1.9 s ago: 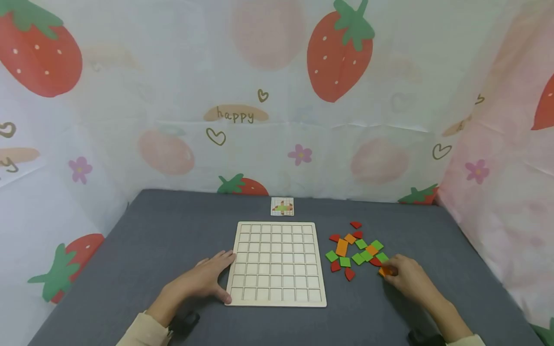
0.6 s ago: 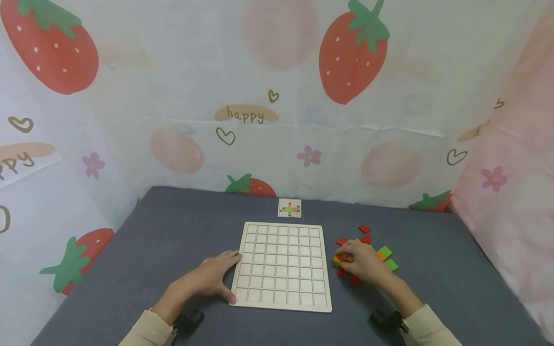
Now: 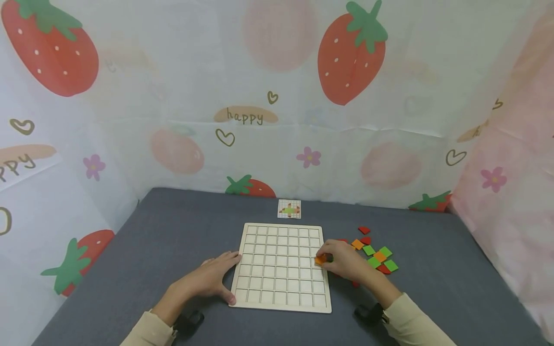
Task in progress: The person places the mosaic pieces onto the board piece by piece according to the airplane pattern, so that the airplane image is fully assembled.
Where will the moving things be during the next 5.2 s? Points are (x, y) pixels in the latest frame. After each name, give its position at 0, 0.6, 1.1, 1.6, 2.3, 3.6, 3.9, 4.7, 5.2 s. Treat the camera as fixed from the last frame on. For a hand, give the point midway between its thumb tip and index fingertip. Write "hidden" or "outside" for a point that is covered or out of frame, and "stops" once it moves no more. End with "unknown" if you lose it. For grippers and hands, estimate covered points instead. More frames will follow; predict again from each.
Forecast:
right hand: (313, 256) (309, 257) (310, 259) (310, 258) (325, 238) (351, 224) stops

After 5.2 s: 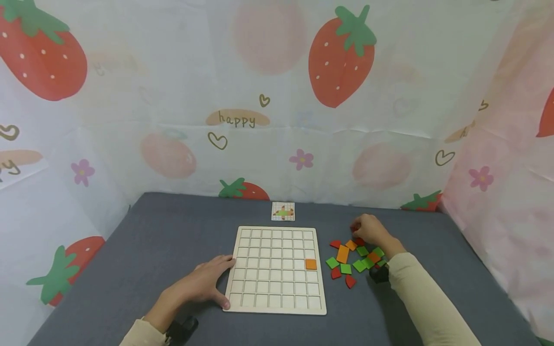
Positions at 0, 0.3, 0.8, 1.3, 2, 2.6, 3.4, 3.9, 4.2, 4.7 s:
red quarter-circle tile: (356, 227) (357, 226) (356, 227) (352, 226) (342, 226) (331, 231) (313, 244) (309, 249) stops
right hand: (343, 229) (344, 227) (344, 225) (341, 223) (331, 224) (321, 228) (304, 241) (300, 245) stops

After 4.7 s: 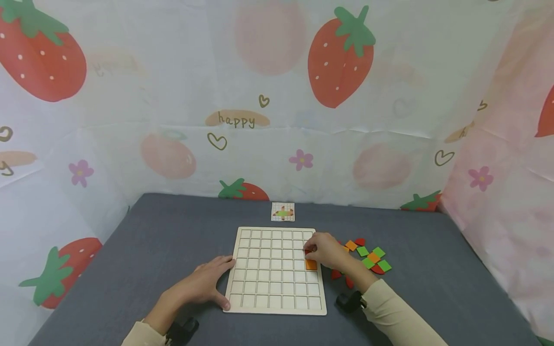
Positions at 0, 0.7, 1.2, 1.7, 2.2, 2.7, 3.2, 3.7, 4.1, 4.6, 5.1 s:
right hand: (300, 248) (308, 240) (326, 236) (337, 236) (338, 242) (338, 242) (338, 241) (338, 238) (338, 241) (333, 238) (323, 238)

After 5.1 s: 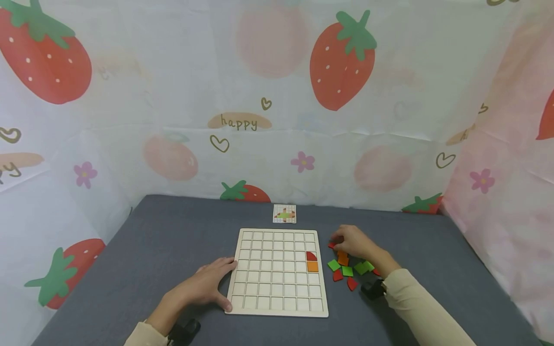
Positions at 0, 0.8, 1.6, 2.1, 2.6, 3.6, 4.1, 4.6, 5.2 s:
red quarter-circle tile: (332, 246) (333, 242) (331, 248) (330, 252) (324, 257) (316, 265) (317, 266) (315, 272) (314, 276)
right hand: (325, 240) (323, 241) (322, 245) (322, 249) (315, 253) (308, 262) (308, 262) (307, 270) (304, 274)

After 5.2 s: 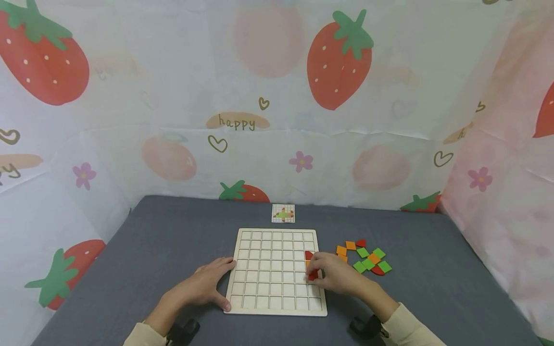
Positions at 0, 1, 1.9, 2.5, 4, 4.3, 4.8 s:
right hand: (303, 274) (304, 274) (301, 272) (302, 271) (305, 269) (307, 263) (316, 247)

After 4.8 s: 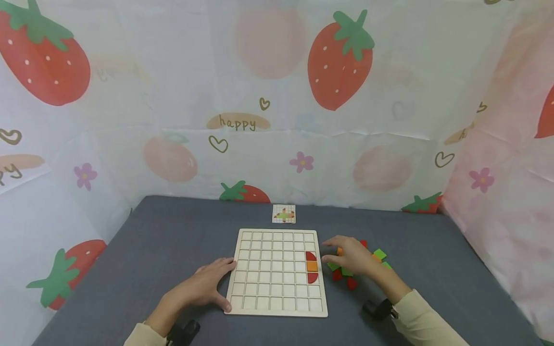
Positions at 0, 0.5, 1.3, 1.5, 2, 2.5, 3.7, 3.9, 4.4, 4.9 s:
orange square tile: (351, 246) (351, 246) (351, 246) (351, 246) (352, 242) (353, 240) (339, 245) (334, 247) (322, 253) (310, 258)
right hand: (317, 247) (331, 240) (340, 242) (339, 242) (339, 241) (340, 239) (329, 241) (324, 242) (313, 248) (302, 252)

